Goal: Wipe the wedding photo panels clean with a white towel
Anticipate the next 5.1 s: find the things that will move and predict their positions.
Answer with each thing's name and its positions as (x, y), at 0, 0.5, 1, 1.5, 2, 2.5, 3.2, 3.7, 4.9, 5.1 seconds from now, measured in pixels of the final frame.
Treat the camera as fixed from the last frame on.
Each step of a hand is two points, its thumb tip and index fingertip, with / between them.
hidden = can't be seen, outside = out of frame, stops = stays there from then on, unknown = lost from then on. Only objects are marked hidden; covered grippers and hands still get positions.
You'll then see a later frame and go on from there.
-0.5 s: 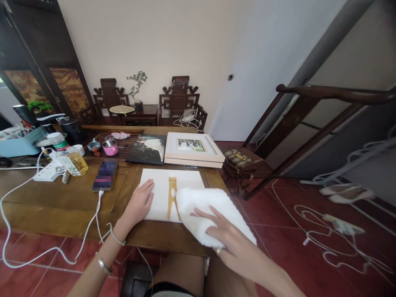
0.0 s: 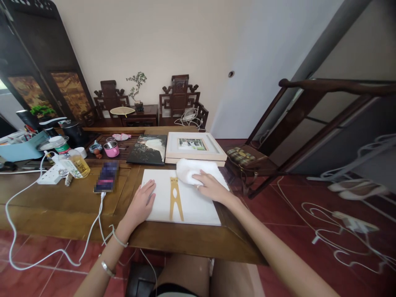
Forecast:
white towel: (200, 175) (214, 206) (202, 180) (217, 208) (192, 191) (188, 190) (186, 208) (172, 187) (177, 174) (200, 178)
right hand: (199, 186)/(191, 188) (216, 229)/(205, 230) (197, 193)/(191, 189) (210, 219)/(200, 216) (190, 215)/(177, 209) (184, 209)/(172, 203) (181, 233)/(167, 224) (163, 209)/(155, 201) (169, 170)/(165, 172) (191, 175)/(186, 175)

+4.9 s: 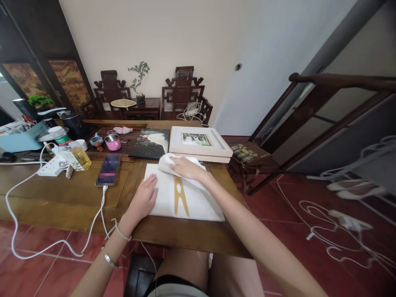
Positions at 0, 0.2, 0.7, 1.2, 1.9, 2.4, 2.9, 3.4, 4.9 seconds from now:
white towel: (181, 169) (204, 173) (207, 176) (228, 219) (219, 201) (207, 187) (202, 209) (192, 182) (188, 210)
right hand: (172, 165)/(168, 166) (195, 170)/(190, 170) (202, 187)/(194, 185) (231, 247)/(217, 247) (216, 220)/(207, 222) (199, 193)/(191, 193) (196, 229)/(185, 226) (182, 189)/(175, 189) (177, 238)/(168, 231)

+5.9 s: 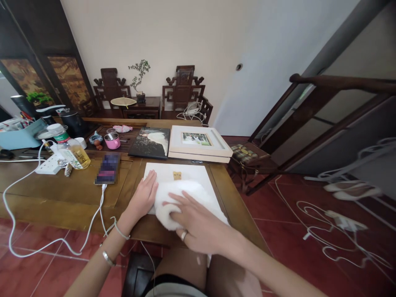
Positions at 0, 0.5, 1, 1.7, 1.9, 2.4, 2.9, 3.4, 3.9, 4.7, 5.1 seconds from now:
white towel: (187, 205) (167, 170) (205, 173) (220, 205) (220, 205) (221, 203) (205, 176) (207, 204) (195, 181) (195, 200) (185, 178)
right hand: (180, 228)/(171, 226) (157, 167)/(154, 171) (198, 168)/(191, 166) (219, 218)/(208, 207) unknown

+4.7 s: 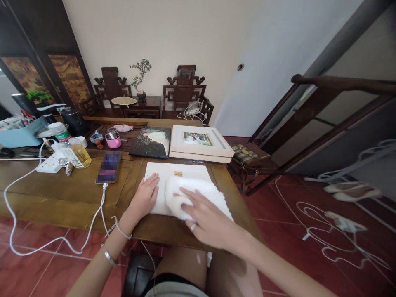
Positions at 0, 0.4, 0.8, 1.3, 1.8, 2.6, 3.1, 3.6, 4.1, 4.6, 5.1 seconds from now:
white towel: (196, 200) (186, 178) (191, 212) (177, 179) (184, 192) (187, 170) (222, 199) (210, 178) (221, 202) (207, 183) (201, 204)
left hand: (157, 188)/(163, 179) (157, 187)/(163, 178) (156, 188)/(163, 179) (150, 177)/(154, 169) (156, 183)/(159, 174) (156, 187)/(161, 179) stops
right hand: (190, 219)/(180, 216) (174, 190)/(169, 185) (184, 240)/(173, 235) (164, 193)/(159, 187) (177, 210)/(171, 207) (177, 165)/(172, 166) (216, 217)/(204, 210) (202, 176)/(194, 170) (219, 212)/(209, 200) (201, 181)/(194, 179) (199, 224)/(189, 225)

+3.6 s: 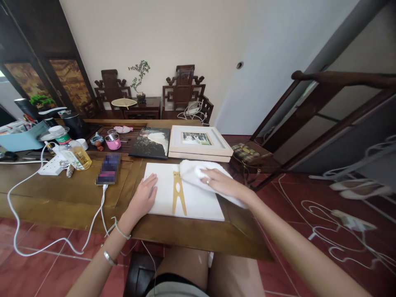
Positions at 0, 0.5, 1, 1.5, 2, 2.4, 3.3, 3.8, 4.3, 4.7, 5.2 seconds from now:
white towel: (209, 177) (219, 202) (206, 182) (199, 204) (192, 180) (193, 205) (184, 194) (183, 186) (176, 210) (179, 181) (181, 170)
left hand: (155, 187)/(161, 179) (156, 188)/(161, 179) (156, 187)/(161, 179) (156, 188)/(162, 179) (156, 188)/(161, 179) (156, 188)/(161, 179) (155, 188)/(161, 179) (156, 187)/(161, 178) (146, 177)/(150, 171) (154, 187)/(158, 177) (155, 187)/(159, 178)
right hand: (200, 176)/(193, 170) (218, 211)/(208, 200) (200, 181)/(193, 179) (197, 223)/(187, 225) (183, 185)/(177, 185) (186, 229)/(175, 223) (174, 217)/(167, 212) (171, 196)/(167, 192) (165, 236)/(158, 228) (171, 184)/(168, 185) (171, 165)/(167, 167)

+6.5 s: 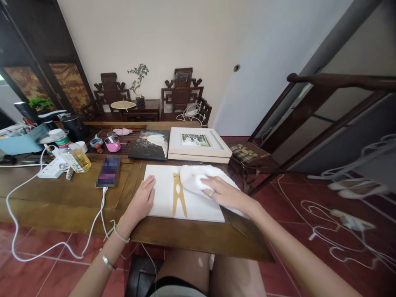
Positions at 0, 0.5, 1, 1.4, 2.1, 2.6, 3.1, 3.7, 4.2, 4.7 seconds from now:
white towel: (209, 183) (216, 196) (195, 191) (193, 194) (187, 212) (181, 180) (182, 200) (183, 171) (216, 207) (214, 185)
right hand: (204, 191)/(198, 184) (207, 198)/(200, 193) (190, 209)/(182, 209) (190, 207)/(182, 207) (182, 239)/(172, 236) (167, 193)/(164, 190) (181, 213)/(176, 216) (176, 166)/(172, 171) (218, 224)/(210, 220) (212, 184)/(208, 189)

